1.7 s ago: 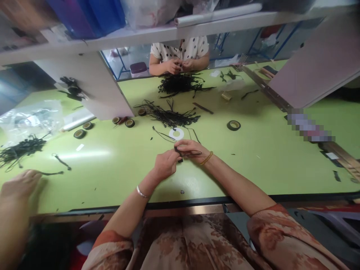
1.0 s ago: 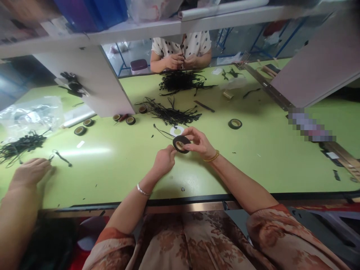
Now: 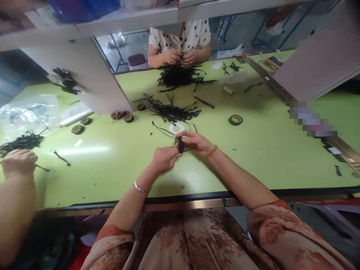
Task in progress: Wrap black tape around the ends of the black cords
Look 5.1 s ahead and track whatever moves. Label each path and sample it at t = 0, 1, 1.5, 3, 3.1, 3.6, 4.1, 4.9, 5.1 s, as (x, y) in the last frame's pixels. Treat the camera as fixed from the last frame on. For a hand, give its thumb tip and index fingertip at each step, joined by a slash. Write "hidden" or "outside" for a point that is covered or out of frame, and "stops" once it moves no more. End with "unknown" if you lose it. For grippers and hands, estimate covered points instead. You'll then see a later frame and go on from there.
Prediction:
black tape roll: (181, 144) (178, 142) (173, 140) (180, 140) (182, 138) (176, 144) (181, 151) stops
black looped cord: (176, 146) (168, 145) (168, 141) (183, 149) (181, 149) (167, 141) (175, 143) stops
left hand: (179, 153)/(176, 158) (171, 138)/(168, 148) (171, 140)/(166, 145) (178, 152)/(174, 156) (177, 151)/(174, 156) (168, 137)/(165, 147) (175, 144)/(171, 152) (175, 149)/(173, 152) (174, 149)/(172, 152)
right hand: (181, 139)/(177, 137) (179, 150)/(183, 139) (174, 147)/(176, 144) (181, 140)/(182, 132) (184, 140)/(183, 131) (181, 150)/(180, 141) (176, 144)/(177, 143) (177, 142)/(183, 147) (179, 138)/(183, 145)

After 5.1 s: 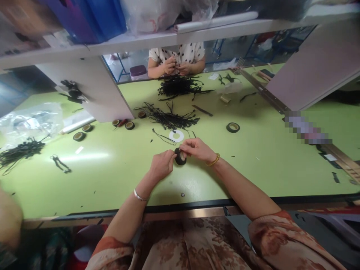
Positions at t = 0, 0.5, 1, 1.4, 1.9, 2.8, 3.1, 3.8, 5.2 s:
black tape roll: (180, 156) (180, 156) (181, 146) (180, 145) (179, 149) (179, 145) (179, 146) (184, 158) hidden
black looped cord: (176, 153) (178, 157) (184, 156) (172, 151) (170, 145) (178, 155) (170, 152) (179, 154) hidden
right hand: (179, 145)/(183, 152) (179, 151)/(175, 149) (180, 146)/(182, 138) (183, 150)/(184, 137) (182, 158)/(176, 143) (179, 149)/(184, 138) (180, 153)/(183, 141) (202, 103)/(202, 102) (224, 87)/(223, 85)

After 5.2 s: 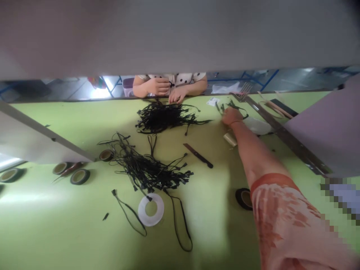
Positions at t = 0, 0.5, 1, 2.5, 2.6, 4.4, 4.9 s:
black looped cord: hidden hidden outside (141, 269) stops
black taped cord: (220, 110) (205, 122) (143, 159) (10, 230) outside outside (1, 251)
right hand: (225, 118)/(224, 115) (211, 124)/(212, 123) (152, 170)/(154, 166) (45, 231)/(43, 236) (34, 235)/(31, 239) (43, 245)/(44, 242) (43, 249)/(42, 251)

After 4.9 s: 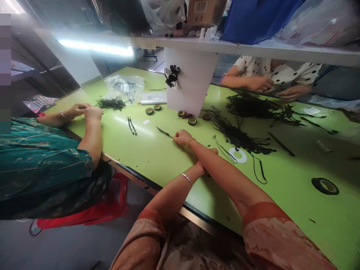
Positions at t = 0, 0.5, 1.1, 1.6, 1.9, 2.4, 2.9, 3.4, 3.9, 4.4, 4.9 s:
black looped cord: (220, 179) (220, 179) (220, 179) (220, 179) (220, 179) (220, 179) (220, 179) (220, 179) (220, 179) (220, 179) (235, 175)
black taped cord: (164, 132) (180, 119) (268, 110) (285, 106) (290, 107) (292, 113) hidden hidden hidden hidden hidden
black taped cord: (133, 126) (133, 126) (133, 126) (133, 126) (133, 126) (133, 126) (133, 126) (220, 106) (265, 95) (291, 81) (291, 81)
right hand: (177, 141)/(176, 142) (185, 132)/(188, 132) (264, 114)/(268, 114) (280, 109)/(278, 110) (282, 113)/(284, 115) (289, 114)/(293, 116) (260, 104)/(256, 108) (229, 100)/(232, 100) (261, 100)/(261, 99) (276, 115)/(274, 115) (288, 164)/(281, 165)

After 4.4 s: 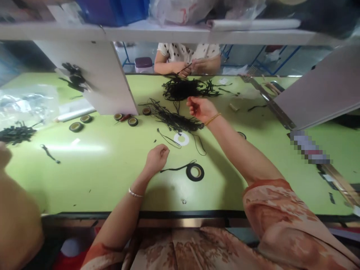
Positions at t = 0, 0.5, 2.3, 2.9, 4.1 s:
black tape roll: (195, 172) (195, 172) (185, 157) (184, 161) (183, 156)
black looped cord: (177, 168) (185, 160) hidden (181, 160) (176, 152)
left hand: (167, 152)/(168, 154) (183, 163)/(185, 165) unknown
right hand: (190, 99)/(190, 99) (203, 141)/(201, 142) (198, 167)/(198, 149) (197, 148)/(184, 151) (191, 171)/(192, 155)

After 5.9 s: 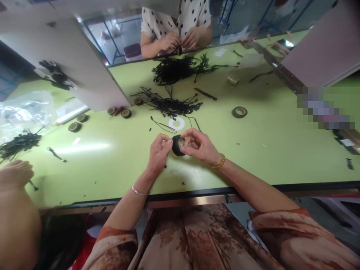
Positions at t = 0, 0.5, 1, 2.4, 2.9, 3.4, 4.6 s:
black tape roll: (178, 146) (181, 147) (183, 153) (183, 158) (181, 154) (180, 154) (184, 158)
black looped cord: (169, 144) (176, 143) (178, 145) (175, 150) stops
left hand: (173, 140)/(168, 145) (175, 144)/(174, 145) (178, 145)/(177, 149) (178, 151)/(173, 154) (173, 146)/(173, 150) (176, 147)/(174, 151) (175, 149)/(175, 151)
right hand: (180, 150)/(182, 140) (180, 148)/(176, 140) (181, 149)/(178, 146) (174, 154)/(176, 154) (174, 148)/(177, 152) (176, 149)/(176, 153) (172, 151)/(174, 152)

